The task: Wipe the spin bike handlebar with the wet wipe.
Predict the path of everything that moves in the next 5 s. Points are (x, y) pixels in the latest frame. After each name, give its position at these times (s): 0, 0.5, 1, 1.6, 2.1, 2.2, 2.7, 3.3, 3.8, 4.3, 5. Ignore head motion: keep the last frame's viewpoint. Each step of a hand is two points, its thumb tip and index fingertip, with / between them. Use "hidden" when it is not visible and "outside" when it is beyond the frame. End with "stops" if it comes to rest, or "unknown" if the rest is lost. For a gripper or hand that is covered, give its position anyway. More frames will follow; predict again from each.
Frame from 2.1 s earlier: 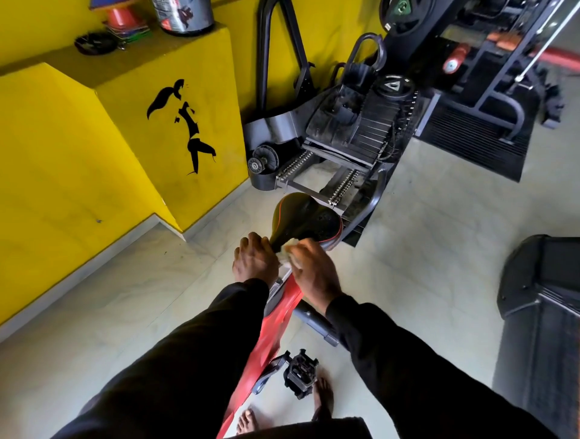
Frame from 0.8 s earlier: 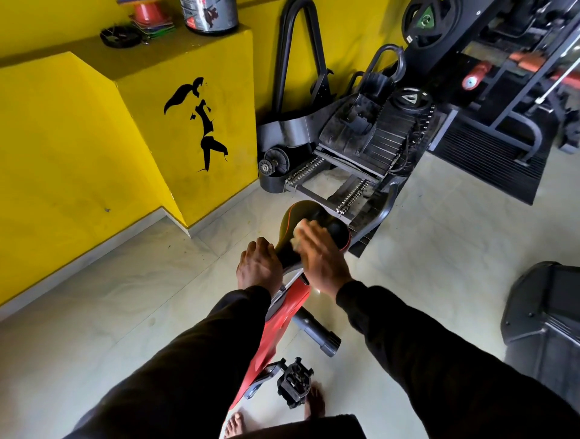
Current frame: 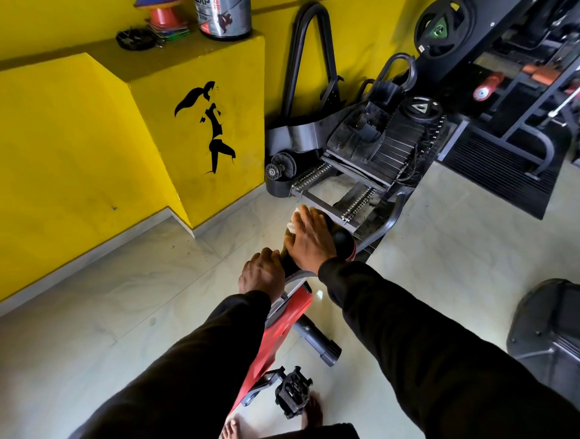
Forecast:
crumpled white wet wipe: (293, 224) (315, 244) (299, 250) (270, 279) (306, 271) (299, 268) (293, 275) (328, 261) (356, 248) (327, 219) (281, 236)
left hand: (273, 250)/(273, 262) (273, 249)/(273, 260) (272, 248)/(273, 260) (254, 257)/(264, 269) (276, 251)/(274, 250) (277, 253)/(273, 248) (286, 247)/(274, 256) (297, 242)/(277, 248) (298, 240)/(279, 250) (291, 239)/(280, 253) (276, 240)/(273, 246)
right hand: (288, 232)/(296, 217) (310, 253)/(321, 240) (300, 258)/(303, 239) (282, 286)/(274, 275) (301, 275)/(303, 274) (291, 279)/(291, 279) (292, 277)/(290, 278) (328, 265)/(326, 264) (361, 253)/(357, 244) (335, 222)/(331, 219) (289, 233)/(290, 240)

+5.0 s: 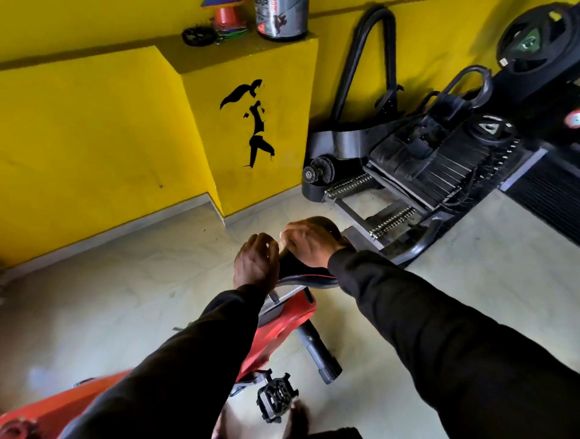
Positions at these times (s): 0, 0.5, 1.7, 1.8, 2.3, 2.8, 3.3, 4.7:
crumpled white wet wipe: (282, 239) hidden (285, 267) (276, 268) (240, 279) (206, 309) outside hidden
left hand: (272, 242)/(271, 248) (241, 271)/(239, 277) (239, 277)/(241, 282) (234, 284)/(238, 289) (223, 286)/(234, 279) (178, 330)/(187, 310) unknown
right hand: (290, 238)/(291, 245) (265, 260)/(270, 269) (270, 286)/(276, 272) (262, 294)/(265, 276) (244, 291)/(238, 285) (202, 309)/(208, 305) outside unknown

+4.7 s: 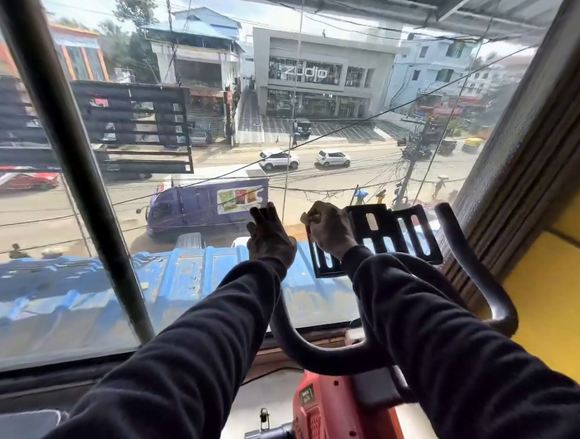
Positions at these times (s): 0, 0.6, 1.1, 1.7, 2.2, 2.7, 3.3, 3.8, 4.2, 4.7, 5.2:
crumpled white wet wipe: (307, 218) (322, 269) (318, 245) (316, 225) (326, 255) (329, 252) (338, 248) (334, 225) (331, 268) (354, 206) (358, 213)
left hand: (288, 234)/(264, 201) (296, 228)/(264, 199) (304, 228)/(264, 200) (311, 229)/(272, 204) (307, 231)/(273, 206) (307, 231)/(273, 209) (307, 230)/(275, 211) (307, 230)/(274, 211) (307, 230)/(275, 212) (313, 238)/(309, 214) (316, 240)/(309, 215)
right hand: (310, 222)/(307, 221) (311, 269)/(317, 266) (321, 246)/(318, 242) (316, 233)/(315, 232) (324, 255)/(328, 253) (329, 244)/(330, 242) (334, 244)/(339, 239) (339, 225)/(340, 227) (332, 261)/(337, 268) (362, 215)/(354, 212) (361, 227)/(358, 224)

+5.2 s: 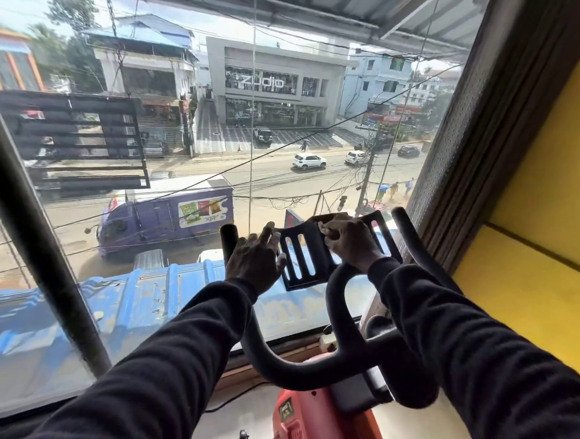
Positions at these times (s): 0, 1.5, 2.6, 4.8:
crumpled white wet wipe: (323, 222) (336, 230) (336, 228) hidden
left hand: (284, 252)/(276, 228) (281, 261)/(279, 258) (323, 254)/(319, 228) unknown
right hand: (327, 235)/(323, 233) (338, 237)/(340, 238) (345, 236)/(341, 234) unknown

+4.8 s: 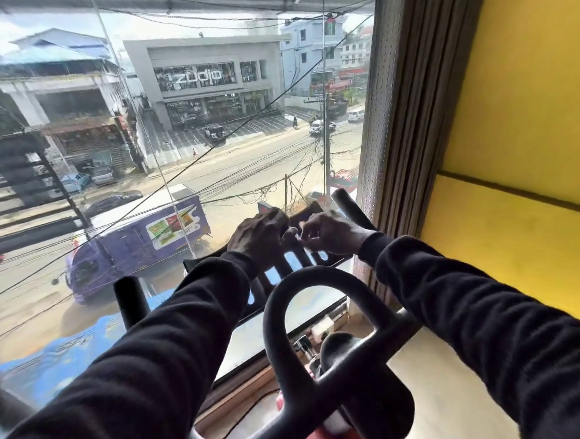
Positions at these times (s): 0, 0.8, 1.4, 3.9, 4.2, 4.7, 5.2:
crumpled white wet wipe: hidden hidden (321, 234) (263, 243) (261, 250) (256, 242) (227, 243)

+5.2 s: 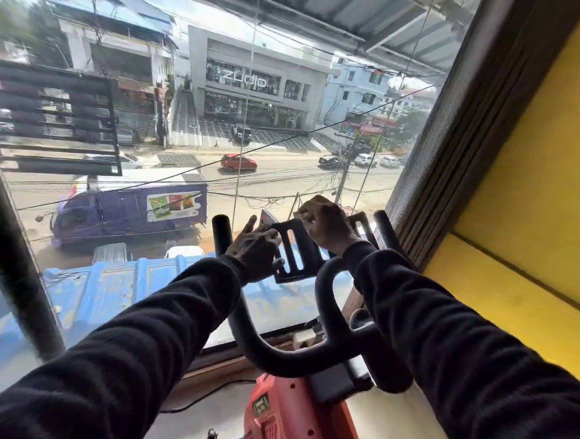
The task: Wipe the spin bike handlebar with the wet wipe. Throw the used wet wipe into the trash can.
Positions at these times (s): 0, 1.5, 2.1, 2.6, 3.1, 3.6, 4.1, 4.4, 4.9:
crumpled white wet wipe: (300, 215) (478, 393) hidden hidden hidden hidden hidden hidden hidden
left hand: (282, 260)/(274, 246) (457, 381)/(441, 377) unknown
right hand: (307, 219)/(301, 217) (495, 410)/(492, 422) unknown

